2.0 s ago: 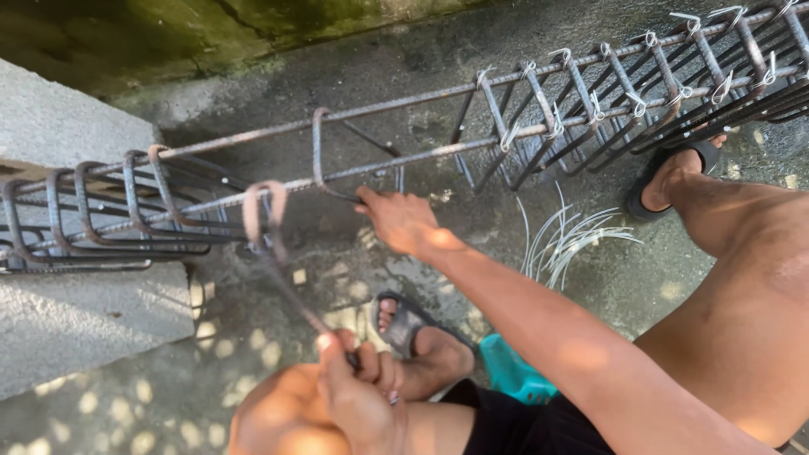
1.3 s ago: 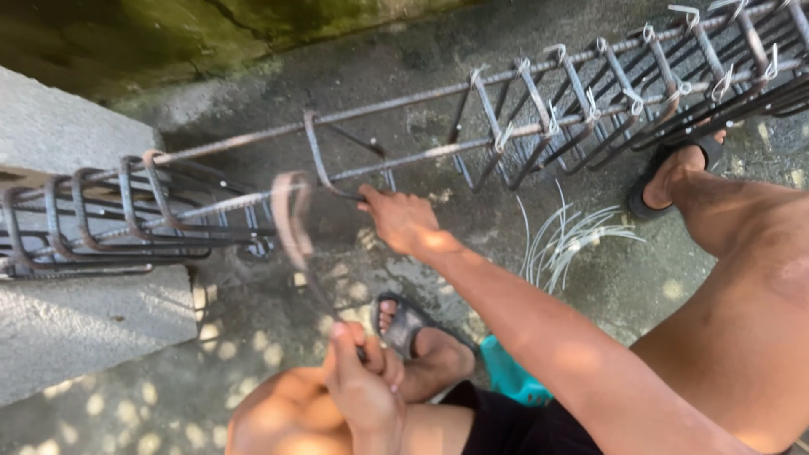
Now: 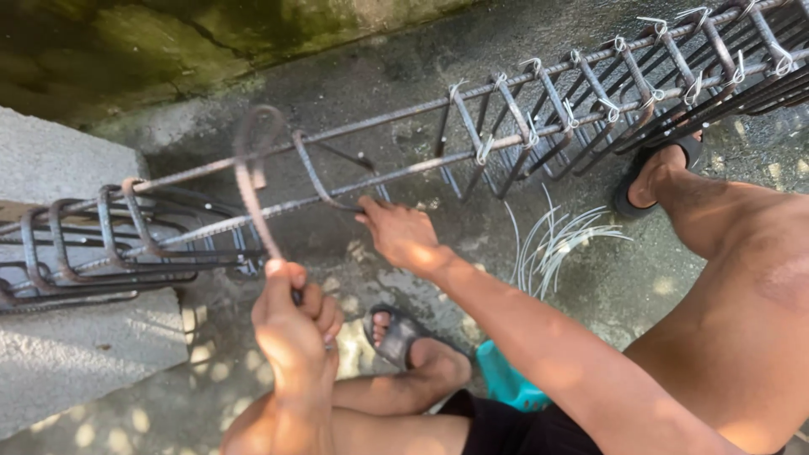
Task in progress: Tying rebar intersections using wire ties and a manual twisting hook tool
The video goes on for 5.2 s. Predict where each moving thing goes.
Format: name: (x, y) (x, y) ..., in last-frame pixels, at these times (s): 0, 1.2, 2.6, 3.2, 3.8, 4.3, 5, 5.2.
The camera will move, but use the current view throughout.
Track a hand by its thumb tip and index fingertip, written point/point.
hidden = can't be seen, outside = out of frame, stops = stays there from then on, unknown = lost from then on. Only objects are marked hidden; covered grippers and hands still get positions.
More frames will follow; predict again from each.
rebar twisting hook tool: (268, 240) (300, 242) (296, 228) (297, 233) (337, 230) (340, 236) (367, 295) (378, 292)
rectangular steel stirrup: (326, 173) (354, 168) (374, 162) (385, 158) (402, 152) (401, 150) (395, 155) (393, 156)
left hand: (274, 265)/(299, 285) (298, 270)/(323, 288) (303, 255)/(335, 271) (308, 260)/(340, 280) (332, 255)/(356, 279) (343, 263)/(368, 289) (378, 332)/(406, 352) (380, 330)/(406, 358)
right hand: (357, 217)/(361, 208) (377, 216)/(377, 206) (397, 209)/(397, 192) (403, 209)/(403, 193) (418, 210)/(417, 192) (408, 203)/(411, 194) (407, 203)/(406, 199) (408, 205)/(406, 202)

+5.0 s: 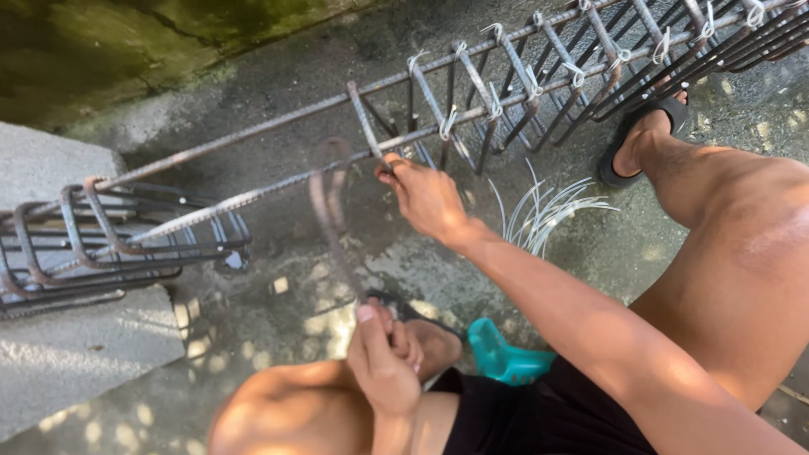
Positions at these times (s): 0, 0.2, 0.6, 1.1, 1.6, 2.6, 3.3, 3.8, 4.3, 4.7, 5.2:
rebar twisting hook tool: (350, 276) (362, 273) (364, 264) (354, 265) (371, 257) (375, 253) (354, 197) (363, 216) (504, 295) (525, 258) (469, 255)
rectangular steel stirrup: (374, 131) (373, 133) (376, 128) (373, 127) (379, 125) (397, 129) (399, 133) (404, 148) (391, 127) stops
left hand: (363, 313)/(393, 331) (366, 311)/(394, 336) (369, 305)/(400, 328) (393, 309)/(425, 337) (385, 296)/(411, 325) (382, 288)/(406, 318) (356, 224)/(384, 249) (352, 257)/(366, 289) (509, 304)/(502, 340) (502, 281)/(481, 255) (464, 274)/(451, 278)
right hand: (390, 181)/(389, 177) (391, 183)/(390, 180) (398, 181)/(393, 176) (394, 177)/(394, 171) (398, 176)/(397, 174) (404, 174)/(402, 171) (397, 173)/(406, 176) (437, 213)/(433, 190) (501, 294)/(494, 277) (504, 270)/(479, 279) (482, 282)/(475, 283)

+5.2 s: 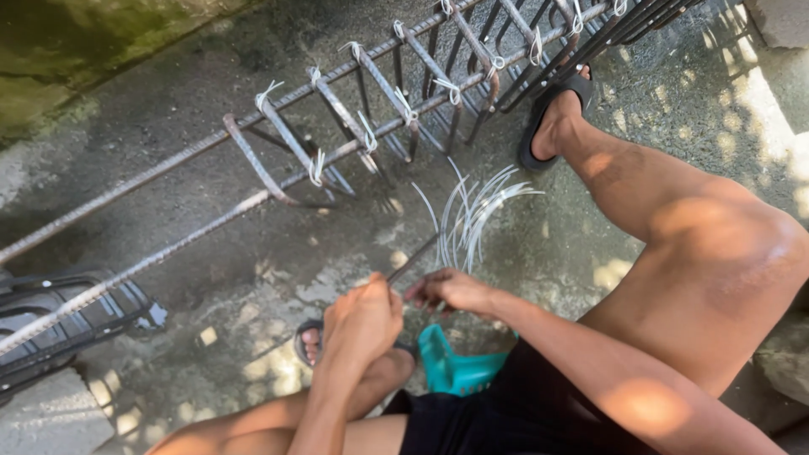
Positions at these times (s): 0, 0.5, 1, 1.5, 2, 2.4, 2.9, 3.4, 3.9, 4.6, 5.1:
rebar twisting hook tool: (399, 272) (383, 277) (381, 281) (383, 288) (311, 299) (319, 223) (275, 182) (255, 144) (300, 145) (306, 160) (301, 156)
thin silver tie wire: hidden hidden (488, 210) (487, 207) (437, 268) (428, 200) (393, 158) (312, 62) (323, 77) (333, 90) (339, 85)
left hand: (396, 294)/(386, 298) (379, 297)/(369, 296) (381, 297)/(368, 298) (397, 307)/(365, 319) (337, 326)/(341, 296) (334, 267)/(341, 265) (311, 228)/(316, 224) (317, 187)/(327, 181) (353, 189)/(354, 178) (349, 186)/(358, 191) (354, 206)/(367, 219)
right hand: (422, 293)/(417, 294) (459, 233)/(470, 238) (471, 236)/(485, 237) (520, 228)/(527, 217) (546, 255)/(520, 252) (546, 179)/(524, 184) (494, 173)/(486, 182) (389, 168)/(383, 155) (361, 168)/(365, 156) (357, 182)/(364, 170) (370, 187)/(369, 160)

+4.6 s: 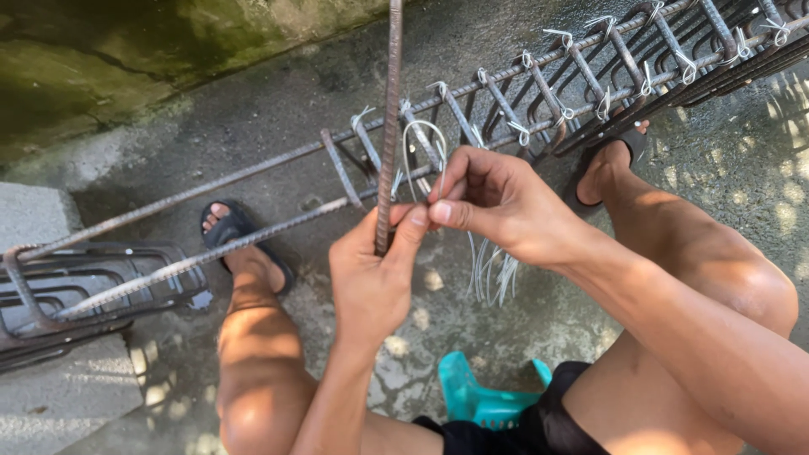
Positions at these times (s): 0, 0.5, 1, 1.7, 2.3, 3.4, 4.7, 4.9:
rebar twisting hook tool: (386, 183) (386, 181) (410, 189) (434, 201) (442, 193) (467, 210) (363, 238) (365, 245)
thin silver tie wire: (423, 126) (434, 125) (466, 144) (478, 170) (480, 189) (473, 239) (402, 251) (402, 252)
left hand: (421, 212)/(427, 217) (427, 233)/(434, 245) (442, 252)/(451, 262) (467, 265)/(480, 263) (474, 258)/(483, 259) (487, 265)/(489, 265) (397, 270)/(401, 290) (398, 267)/(403, 289)
right hand: (434, 212)/(439, 201) (448, 219)/(449, 195) (495, 186)/(445, 159) (501, 209)/(446, 183) (495, 189)/(457, 173) (476, 187)/(453, 193) (396, 239)/(379, 226) (397, 240)/(379, 227)

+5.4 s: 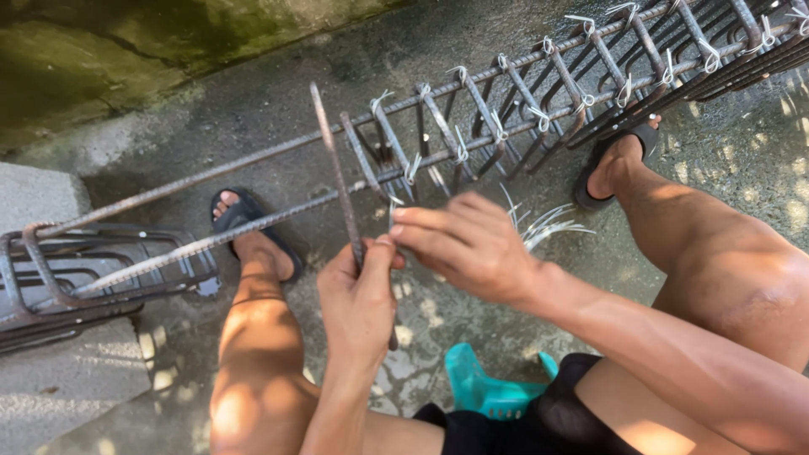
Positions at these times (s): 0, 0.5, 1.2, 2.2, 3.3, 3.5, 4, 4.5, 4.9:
rebar twisting hook tool: (350, 221) (315, 217) (323, 223) (298, 219) (340, 246) (338, 263) (337, 236) (255, 250) (291, 228)
thin silver tie wire: (392, 217) (367, 208) (382, 198) (373, 189) (378, 193) (376, 195) (373, 195) (372, 195) (368, 199)
left hand: (387, 239)/(399, 263) (345, 231)/(371, 265) (340, 244)/(332, 229) (288, 252)/(290, 242) (324, 315)/(316, 243) (311, 342)/(316, 252) (285, 307)/(306, 235) (258, 272)/(198, 276) (261, 245)/(175, 287)
right hand: (408, 235)/(394, 228) (384, 222)/(380, 208) (384, 208)/(382, 202) (374, 226)/(368, 228) (373, 225)/(371, 217) (375, 217)/(381, 196) (383, 211)/(365, 187) stops

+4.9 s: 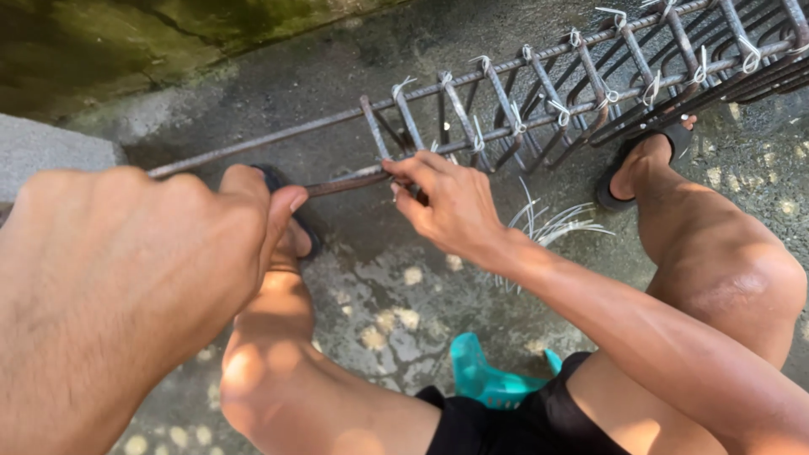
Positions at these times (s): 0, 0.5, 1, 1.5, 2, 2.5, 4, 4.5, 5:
rebar twisting hook tool: (313, 190) (309, 260) (315, 277) (329, 282) (313, 272) (324, 280) (440, 291) (399, 299) (346, 299)
left hand: (285, 203)/(206, 234) (296, 296)/(259, 303) (300, 302)/(300, 332) (313, 312)/(327, 337) (301, 306)/(278, 320) (318, 310)/(288, 340) (457, 318)/(474, 330) (392, 342)/(430, 346) (319, 318)/(358, 374)
right hand: (399, 190)/(388, 166) (400, 190)/(386, 168) (399, 191)/(389, 159) (417, 191)/(412, 173) (401, 178)/(397, 193) (404, 177)/(399, 186) (409, 184)/(379, 186) stops

